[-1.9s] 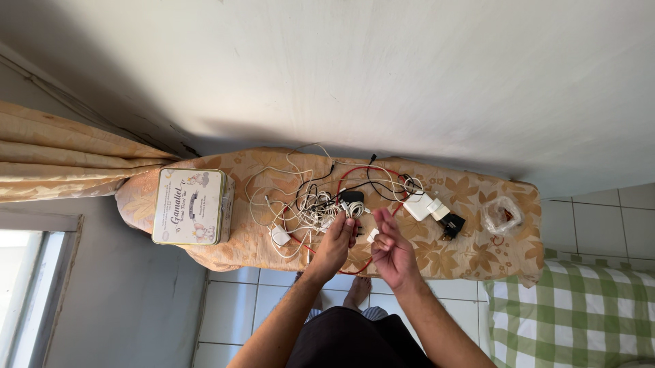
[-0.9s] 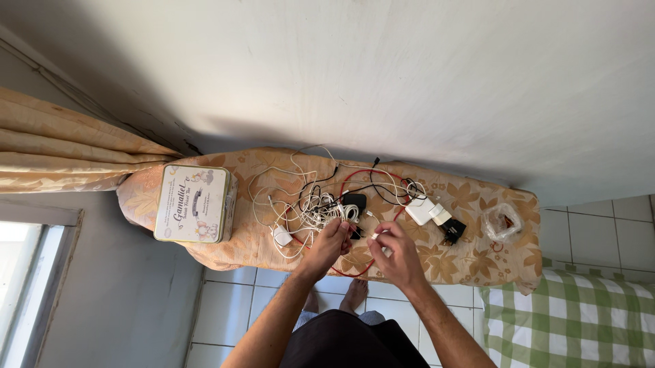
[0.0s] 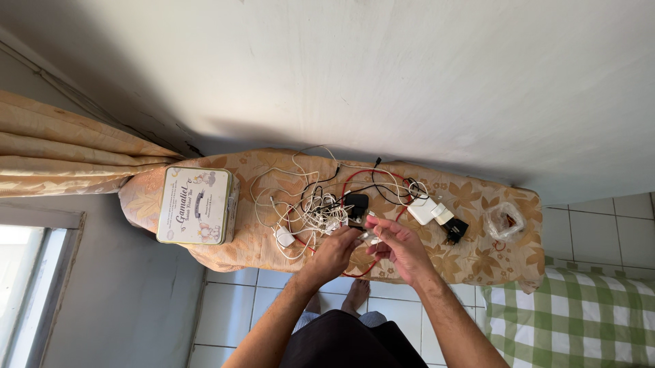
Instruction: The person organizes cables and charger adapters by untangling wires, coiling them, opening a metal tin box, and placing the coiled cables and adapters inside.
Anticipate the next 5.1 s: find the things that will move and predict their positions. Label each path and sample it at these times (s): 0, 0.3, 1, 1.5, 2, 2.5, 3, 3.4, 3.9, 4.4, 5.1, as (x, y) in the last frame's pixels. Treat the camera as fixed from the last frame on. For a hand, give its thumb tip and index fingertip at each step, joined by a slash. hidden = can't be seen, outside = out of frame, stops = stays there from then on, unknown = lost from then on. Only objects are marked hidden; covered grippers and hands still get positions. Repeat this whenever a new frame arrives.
coiled white cable: (369, 236) (371, 235) (362, 219) (371, 234) (371, 240) (367, 236) (361, 238) (361, 238) (373, 245) (376, 249) (362, 246)
white two-pin charger adapter: (383, 238) (383, 238) (383, 238) (383, 238) (383, 238) (383, 238) (385, 237) (383, 241) (387, 232) (384, 225) (374, 225)
left hand: (358, 240)/(358, 240) (359, 240)/(358, 240) (357, 228)/(363, 236) (361, 241)/(364, 238) (361, 251)/(361, 246) (357, 247)/(365, 239) (356, 242)/(356, 237) (355, 238)/(356, 235) (368, 240)/(371, 240) (372, 240)/(375, 242) (362, 240)/(359, 240)
right hand: (383, 229)/(374, 216) (359, 243)/(363, 233) (396, 236)/(393, 251) (384, 227)/(375, 218) (364, 247)/(370, 237) (375, 248)/(370, 239) (385, 239)/(401, 228) (376, 243)/(394, 232) (397, 229)/(391, 226) (394, 221)/(386, 210) (382, 224)/(379, 206)

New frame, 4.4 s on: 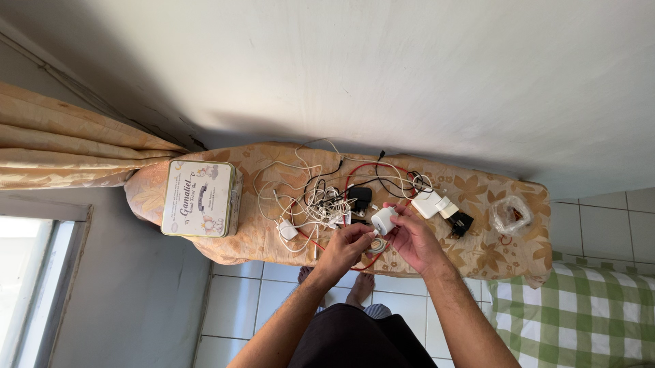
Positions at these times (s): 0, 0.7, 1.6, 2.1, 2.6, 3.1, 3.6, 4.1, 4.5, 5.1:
coiled white cable: (377, 244) (363, 242) (361, 241) (360, 238) (355, 225) (352, 222) (347, 214) (365, 228) (362, 220) (361, 205)
white two-pin charger adapter: (384, 220) (375, 220) (373, 222) (371, 221) (379, 217) (380, 232) (382, 236) (383, 240) (380, 233) (378, 228)
left hand: (372, 235)/(376, 238) (363, 236)/(360, 236) (359, 234)/(357, 237) (356, 230)/(357, 232) (345, 228)/(352, 212) (347, 221)/(351, 206) (341, 222)/(332, 194) (354, 227)/(356, 234) (348, 217)/(354, 232) (351, 214)/(358, 220)
right hand: (395, 216)/(387, 205) (383, 219)/(380, 201) (381, 221)/(377, 205) (380, 220)/(377, 205) (386, 218)/(387, 196) (370, 221)/(369, 219) (359, 226)/(355, 226) (368, 226)/(366, 232) (377, 212)/(365, 213) (357, 224)/(362, 214)

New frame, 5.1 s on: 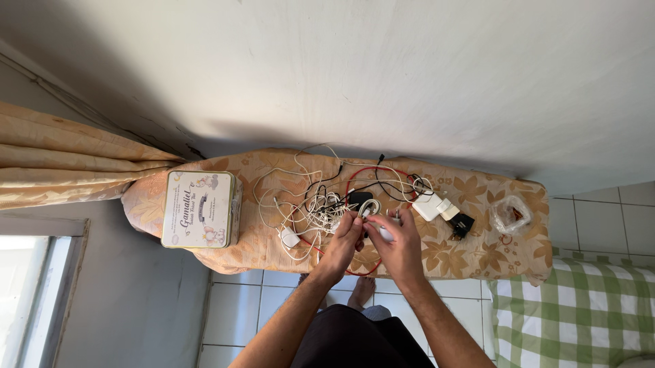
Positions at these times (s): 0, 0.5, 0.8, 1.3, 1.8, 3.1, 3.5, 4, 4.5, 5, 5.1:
coiled white cable: (367, 210) (364, 211) (369, 215) (372, 225) (370, 225) (359, 219) stops
white two-pin charger adapter: (386, 232) (383, 234) (385, 238) (384, 247) (385, 250) (383, 223) (378, 222) stops
left hand: (357, 218)/(365, 224) (353, 218)/(360, 220) (358, 218)/(364, 225) (361, 225)/(367, 226) (372, 236)/(367, 227) (362, 228)/(361, 230) stops
right hand: (364, 229)/(369, 219) (363, 232)/(364, 222) (384, 218)/(376, 215) (372, 226)/(371, 227) (374, 230)/(374, 230) (392, 215)/(388, 210) (386, 215)/(382, 208) stops

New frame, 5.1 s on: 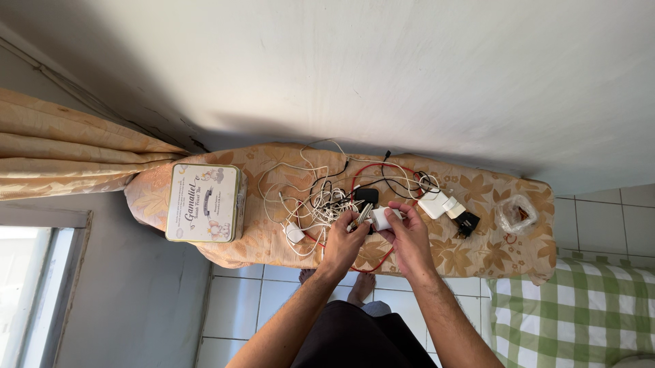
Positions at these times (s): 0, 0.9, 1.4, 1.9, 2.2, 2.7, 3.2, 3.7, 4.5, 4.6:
coiled white cable: (362, 216) (363, 217) (358, 212) (361, 213) (361, 216) (355, 215) (354, 213) (353, 230) (387, 237) (387, 236)
white two-pin charger adapter: (383, 218) (385, 221) (380, 223) (380, 221) (382, 219) (375, 219) (375, 218) (369, 218) (395, 214) (394, 212)
left hand: (367, 223)/(366, 226) (367, 225)/(366, 228) (363, 223)/(362, 224) (365, 225)/(363, 228) (365, 225)/(364, 229) (360, 224)/(359, 227) (358, 221)/(350, 214) (358, 233)/(362, 242) (337, 228)/(341, 230) (334, 227)/(338, 228)
right hand: (390, 212)/(390, 206) (394, 216)/(395, 209) (393, 223)/(388, 214) (390, 218)/(387, 206) (385, 222)/(386, 204) (374, 221)/(381, 196) (376, 227)/(375, 212) (369, 214)/(370, 209) (389, 216)/(389, 211) (389, 217)/(392, 211)

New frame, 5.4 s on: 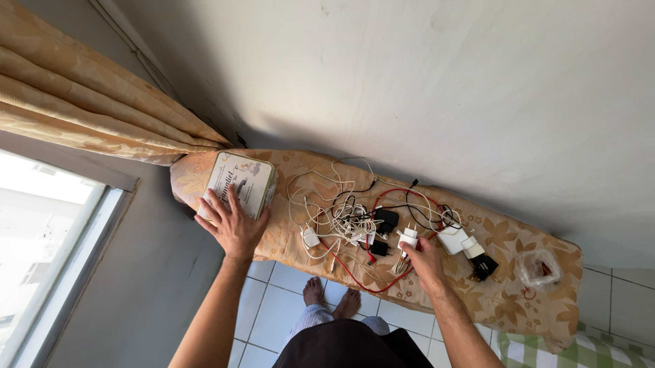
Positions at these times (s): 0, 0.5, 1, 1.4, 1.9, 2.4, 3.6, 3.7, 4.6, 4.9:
coiled white cable: (400, 264) (397, 262) (394, 263) (382, 263) (341, 260) (339, 250) (288, 229) (288, 230) (294, 216) (258, 204)
white two-pin charger adapter: (408, 240) (405, 239) (409, 242) (400, 235) (352, 228) (353, 221) (296, 203) (297, 203) (306, 192) (267, 177)
printed tin lid: (237, 188) (239, 186) (220, 171) (273, 179) (288, 203) (294, 202) (263, 186) (265, 186) hidden hidden
square metal tin box: (244, 192) (244, 192) (244, 192) (244, 192) (244, 192) (232, 189) (242, 187) (245, 187) (257, 190) (257, 189)
left hand: (268, 209)/(227, 185) (263, 215)/(228, 179) (251, 207)/(215, 168) (264, 196)/(280, 181) (258, 191)/(294, 204) (196, 185)/(182, 167) (189, 185)/(194, 168) (192, 184)/(197, 169) (204, 182)/(208, 168) (204, 179)/(207, 170)
right hand: (403, 243)/(405, 239) (398, 243)/(401, 240) (395, 240)/(398, 238) (372, 226)/(384, 225) (318, 223)/(327, 216) (319, 216)/(330, 210) (264, 202)/(273, 196) (265, 200)/(274, 194) (284, 182)/(286, 180) (244, 170)/(247, 168)

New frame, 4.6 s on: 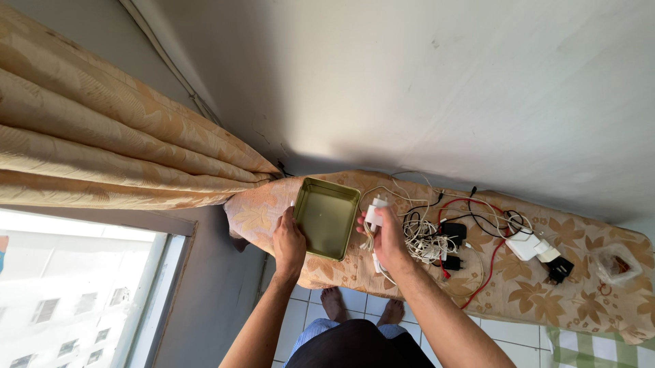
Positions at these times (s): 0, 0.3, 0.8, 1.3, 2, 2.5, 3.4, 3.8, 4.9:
coiled white cable: (367, 239) (328, 232) (307, 229) (304, 233) (298, 238) stops
white two-pin charger adapter: (375, 213) (331, 203) (310, 210) (305, 214) stops
square metal tin box: (325, 218) (325, 217) (324, 217) (320, 218) (309, 217) stops
red cable: (467, 305) (467, 305) (467, 305) (467, 305) (467, 305) (467, 305) (511, 285) (552, 276) (559, 260)
small white charger adapter: (379, 264) (379, 264) (379, 264) (379, 264) (379, 264) (379, 264) (383, 252) (382, 250) (391, 249)
left hand: (291, 221)/(292, 206) (293, 219)/(291, 208) (289, 220)/(287, 208) (288, 223)/(282, 208) (372, 231)/(378, 207) (389, 263)/(385, 253) (397, 257)/(384, 253) (397, 257)/(384, 252) (425, 267)/(428, 259)
right hand: (376, 210)/(372, 207) (333, 203)/(330, 200) (302, 213)/(308, 208) (305, 224)/(310, 212) (418, 242)/(412, 235) (479, 272)/(474, 266) (503, 294)/(498, 289) (544, 275)/(539, 274) (567, 253)/(561, 251)

